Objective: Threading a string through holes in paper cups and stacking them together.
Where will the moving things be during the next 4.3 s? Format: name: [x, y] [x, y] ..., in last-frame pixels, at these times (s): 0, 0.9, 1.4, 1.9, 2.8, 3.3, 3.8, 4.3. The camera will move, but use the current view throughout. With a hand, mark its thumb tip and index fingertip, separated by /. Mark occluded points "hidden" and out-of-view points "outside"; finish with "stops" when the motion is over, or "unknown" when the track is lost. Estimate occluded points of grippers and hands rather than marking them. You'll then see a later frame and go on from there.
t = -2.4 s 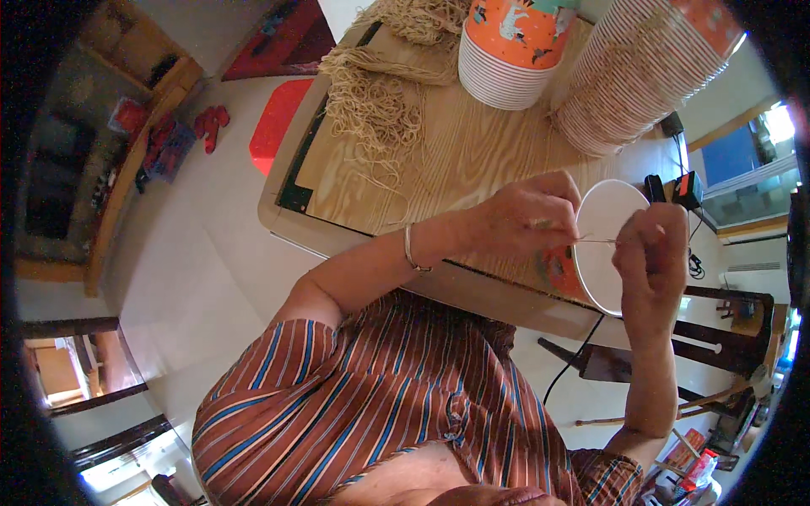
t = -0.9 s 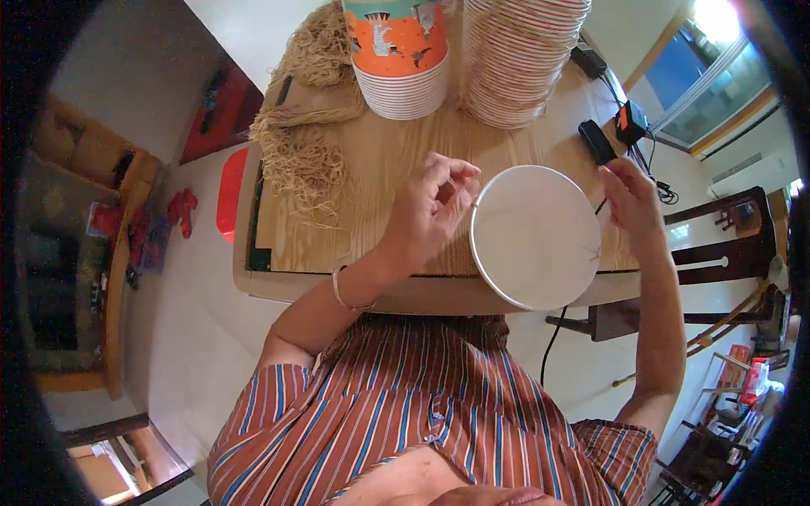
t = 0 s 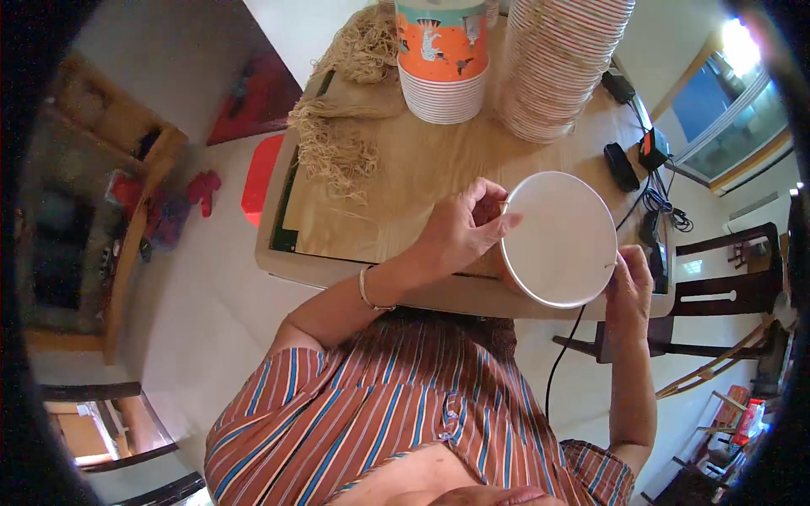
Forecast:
orange printed paper cup: [557, 239] [554, 251] [737, 80] hidden hidden hidden hidden hidden
left hand: [516, 218]/[501, 202] [515, 204]/[506, 213] [690, 15]/[671, 0] unknown
right hand: [618, 253]/[615, 261] [611, 267]/[614, 270] [780, 167]/[783, 173] unknown

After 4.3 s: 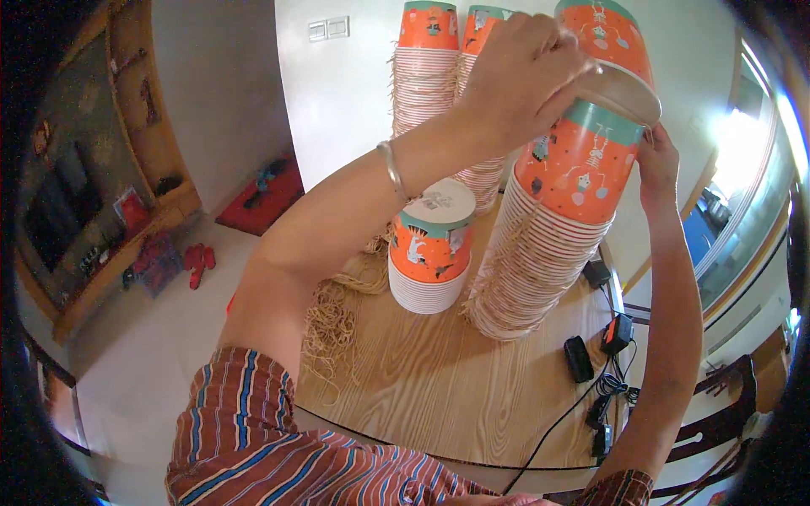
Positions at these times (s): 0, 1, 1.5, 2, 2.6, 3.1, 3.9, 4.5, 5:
orange printed paper cup: [607, 53] [600, 58] [604, 57] [608, 66] [612, 78] [607, 81] [602, 102] [597, 120] [590, 131]
piece of tan twine: hidden [602, 97] [576, 110] [567, 143] [568, 148] hidden hidden hidden hidden
left hand: [576, 88]/[594, 73] [602, 166]/[605, 153] [533, 90]/[536, 63] [555, 101]/[563, 84] [555, 114]/[561, 100] [547, 116]/[550, 101] [543, 149]/[553, 139] [540, 181]/[553, 172] [536, 197]/[549, 187]
right hand: [637, 126]/[634, 113] [635, 128]/[634, 116] [637, 137]/[637, 121] [641, 144]/[640, 133] [640, 155]/[638, 151] [633, 154]/[632, 158] [627, 162]/[629, 148] [619, 175]/[622, 154] [612, 175]/[610, 160]

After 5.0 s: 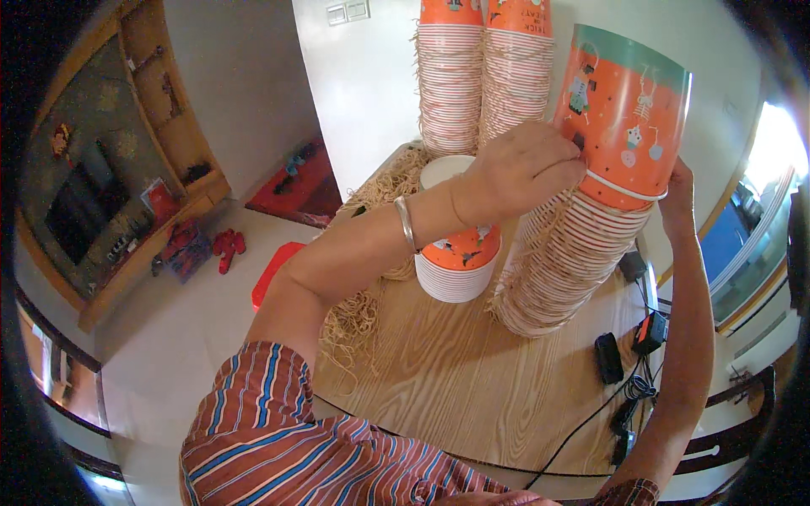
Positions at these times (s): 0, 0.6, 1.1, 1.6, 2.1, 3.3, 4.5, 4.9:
orange printed paper cup: [623, 111] [619, 124] [614, 130] [605, 126] [599, 131] stops
left hand: [565, 180]/[579, 170] [557, 194]/[578, 179] [556, 199]/[569, 185] [571, 195]/[571, 184] [555, 223]/[555, 216] [553, 213]/[563, 201] [584, 224]/[590, 217] [582, 233]/[595, 227]
right hand: [647, 160]/[646, 143] [646, 165]/[640, 153] [644, 183]/[639, 164] [626, 250]/[624, 240] [605, 261]/[604, 243] [583, 251]/[596, 224] [629, 239]/[626, 213] [636, 235]/[637, 207]

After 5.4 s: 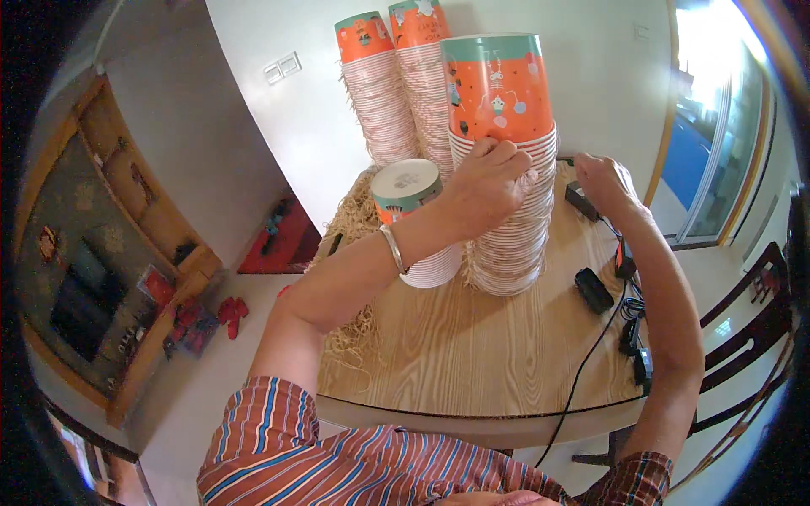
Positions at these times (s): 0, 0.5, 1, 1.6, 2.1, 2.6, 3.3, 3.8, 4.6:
orange printed paper cup: [408, 194] [408, 194] [423, 215] [409, 215] [403, 207] [346, 220] [497, 369] [516, 326] [454, 339]
left hand: [519, 192]/[529, 178] [470, 186]/[481, 173] [427, 198]/[400, 159] [417, 213]/[392, 158] [406, 195]/[384, 139] [279, 211]/[283, 184] [402, 361]/[421, 362] [343, 352]/[345, 346] [369, 367]/[366, 363]
right hand: [584, 170]/[581, 164] [571, 174]/[564, 167] [538, 323]/[547, 316] [455, 326]/[456, 320] [444, 296]/[441, 264] [450, 319]/[449, 291] [521, 325]/[518, 308] [537, 296]/[536, 284] [436, 406]/[433, 401]

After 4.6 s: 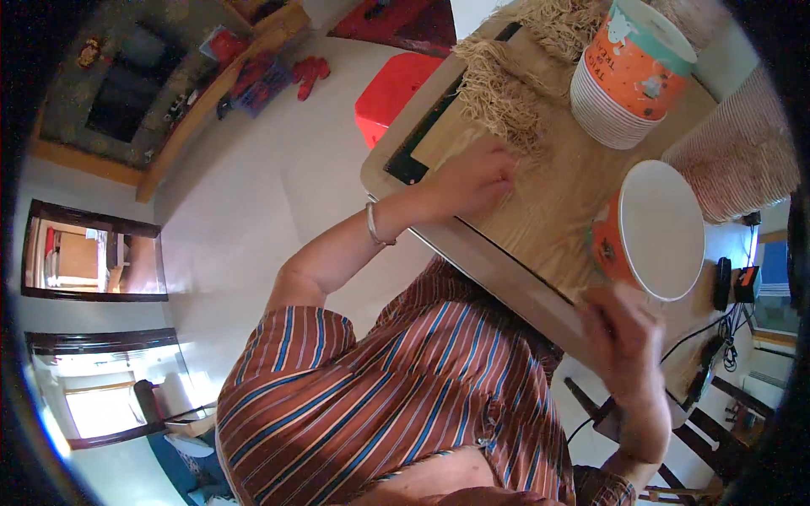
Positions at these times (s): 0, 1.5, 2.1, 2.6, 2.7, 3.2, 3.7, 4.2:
piece of tan twine: hidden [525, 169] [534, 183] [536, 238] [534, 225] [587, 286] [557, 244] hidden
left hand: [508, 188]/[506, 180] [511, 177]/[508, 170] [518, 174]/[503, 202] [532, 234]/[527, 222] [527, 218]/[542, 198] [515, 163]/[534, 153] [526, 148]/[543, 127] [483, 128]/[505, 105]
right hand: [596, 304]/[597, 295] [551, 144]/[548, 145] [545, 183]/[546, 188] [539, 250]/[543, 252] [542, 250]/[545, 251] [656, 391]/[650, 401] [579, 293]/[583, 288] [527, 138]/[534, 122]

